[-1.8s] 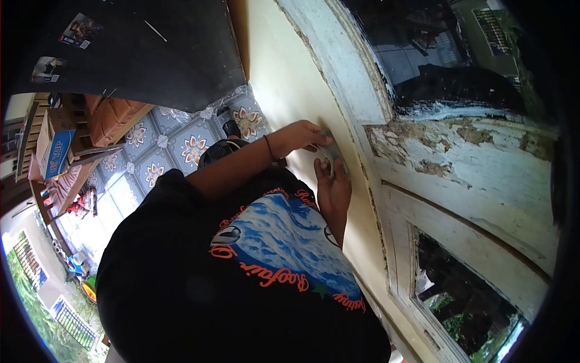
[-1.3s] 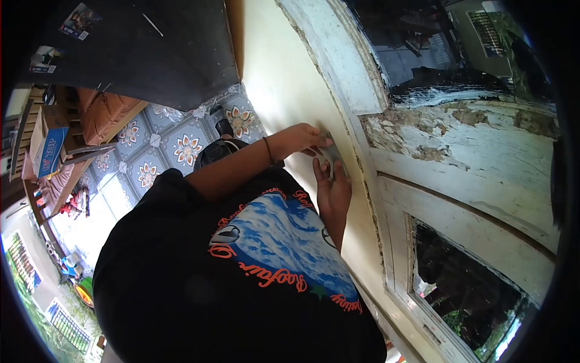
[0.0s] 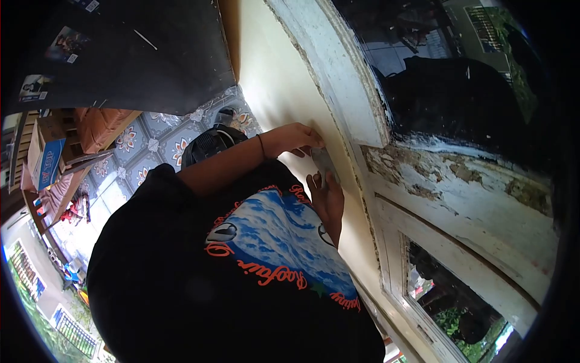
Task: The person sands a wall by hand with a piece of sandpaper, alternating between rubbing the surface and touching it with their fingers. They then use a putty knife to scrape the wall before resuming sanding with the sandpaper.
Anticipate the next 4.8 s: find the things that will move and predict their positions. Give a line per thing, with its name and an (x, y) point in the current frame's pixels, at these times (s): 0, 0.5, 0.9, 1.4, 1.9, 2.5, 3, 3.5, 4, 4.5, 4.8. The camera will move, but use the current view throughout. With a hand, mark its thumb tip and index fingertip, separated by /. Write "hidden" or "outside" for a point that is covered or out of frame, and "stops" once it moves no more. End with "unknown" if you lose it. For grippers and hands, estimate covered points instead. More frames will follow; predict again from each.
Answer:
grey piece of sandpaper: (322, 158) (318, 146) (319, 145) (320, 166) (320, 164) (302, 116) (289, 68) (288, 70) (296, 85) (299, 92) (292, 71)
left hand: (324, 143)/(324, 147) (324, 135)/(317, 141) (328, 135)/(323, 139) (329, 159)/(327, 157) (330, 153)/(330, 148) (304, 133)/(306, 128) (292, 90)/(285, 59) (289, 89)/(284, 57) (292, 104)/(290, 73) (295, 109)/(295, 80) (297, 98)/(288, 67)
right hand: (332, 173)/(331, 167) (324, 153)/(323, 146) (328, 157)/(327, 149) (336, 175)/(331, 166) (333, 170)/(331, 161) (341, 183)/(332, 172) (333, 210)/(340, 185) stops

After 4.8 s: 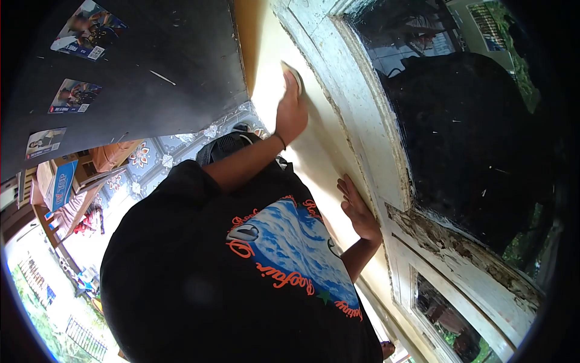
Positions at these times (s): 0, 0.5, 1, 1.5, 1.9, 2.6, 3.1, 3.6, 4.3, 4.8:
grey piece of sandpaper: (293, 76) (279, 57) (284, 65) (285, 65) (290, 76) (293, 78) (290, 72) (303, 98) (307, 149) (319, 156)
left hand: (299, 101)/(289, 73) (284, 77)/(279, 54) (289, 85)/(284, 61) (286, 82)/(281, 60) (296, 97)/(286, 69) (301, 102)/(289, 76) (297, 98)/(288, 69) (306, 120)/(300, 95) (306, 145)/(316, 143) (320, 147)/(320, 147)
right hand: (344, 203)/(348, 177) (343, 202)/(347, 177) (341, 202)/(347, 176) (340, 199)/(345, 175) (339, 199)/(345, 175) (339, 199)/(344, 175) (339, 199)/(344, 175) (337, 197)/(343, 173) (338, 184)/(338, 165) (345, 176)/(333, 166)

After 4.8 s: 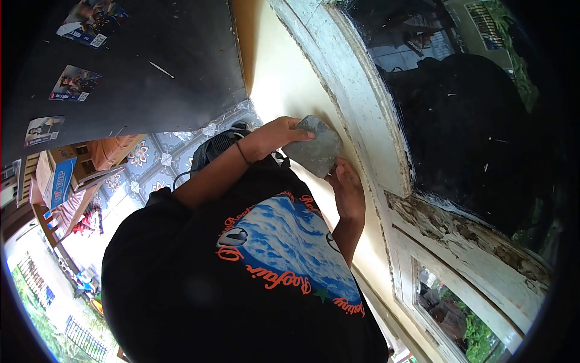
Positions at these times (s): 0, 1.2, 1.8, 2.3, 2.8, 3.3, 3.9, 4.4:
grey piece of sandpaper: (315, 146) (316, 145) (297, 122) (297, 96) (304, 93) (281, 72) (285, 59) (292, 68)
left hand: (316, 136)/(317, 137) (315, 133)/(314, 134) (294, 112)/(294, 112) (303, 104)/(311, 102) (313, 112)/(307, 98) (294, 91)/(289, 78) (292, 76)/(284, 57) (299, 89)/(289, 64)
right hand: (342, 166)/(330, 156) (340, 162)/(328, 161) (330, 161)/(324, 152) (324, 163)/(316, 155) (330, 162)/(319, 156) (332, 162)/(319, 155) (345, 167)/(337, 161) unknown

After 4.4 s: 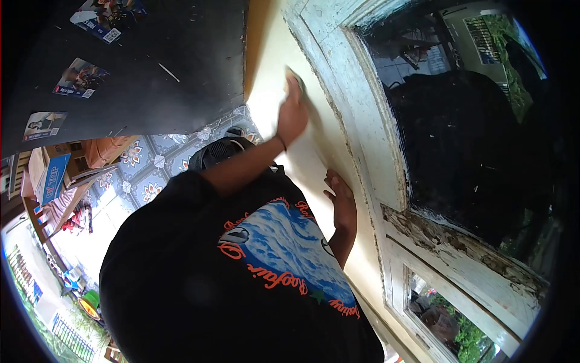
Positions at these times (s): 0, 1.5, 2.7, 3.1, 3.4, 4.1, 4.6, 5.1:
grey piece of sandpaper: (295, 81) (323, 143) (323, 164) (328, 170) (327, 163) (333, 180) (344, 206) (333, 203)
left hand: (300, 101)/(292, 76) (321, 157)/(325, 151) (312, 135)/(313, 138) (302, 120)/(301, 116) (306, 121)/(303, 117) (318, 125)/(313, 122) (319, 123)/(318, 130) (318, 125)/(314, 123)

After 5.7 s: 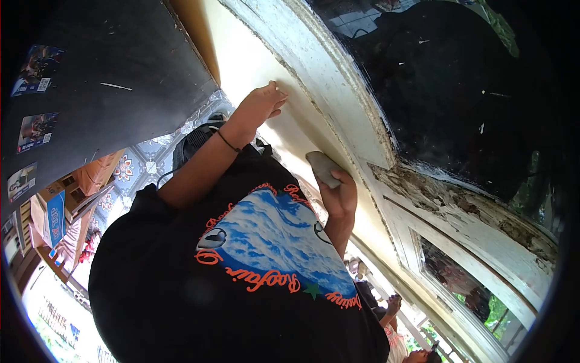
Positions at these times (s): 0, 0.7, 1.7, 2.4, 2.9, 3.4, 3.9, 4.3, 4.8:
grey piece of sandpaper: (324, 169) (314, 166) (307, 168) (323, 169) (304, 145) (282, 116) (263, 76) (225, 43) (223, 43)
left hand: (285, 88)/(287, 93) (283, 90)/(287, 92) (292, 100)/(283, 93) (287, 98)/(279, 94) (294, 117)/(294, 118) (283, 103)/(285, 106) (270, 90)/(265, 72) (230, 40)/(243, 44) (223, 33)/(227, 37)
right hand: (337, 173)/(331, 157) (324, 177)/(324, 165) (319, 168)/(313, 161) (332, 167)/(329, 160) (312, 144)/(313, 140) (328, 164)/(325, 152) (332, 182)/(330, 157) (336, 180)/(330, 155) (330, 183)/(328, 156)

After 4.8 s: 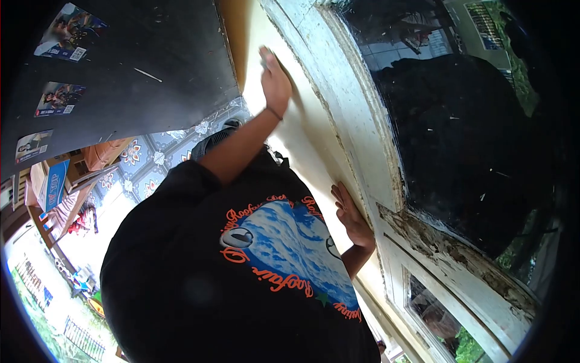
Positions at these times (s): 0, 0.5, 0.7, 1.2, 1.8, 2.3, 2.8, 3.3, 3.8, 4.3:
grey piece of sandpaper: (266, 58) (243, 26) (268, 61) (279, 89) (281, 80) (280, 75) (277, 72) (272, 73) (274, 80) (256, 45)
left hand: (269, 49)/(269, 52) (247, 23)/(258, 35) (269, 46)/(281, 59) (281, 74)/(297, 87) (281, 63)/(288, 77) (280, 51)/(272, 52) (283, 62)/(281, 66) (278, 67)/(285, 74) (282, 78)/(294, 86) (263, 46)/(278, 54)

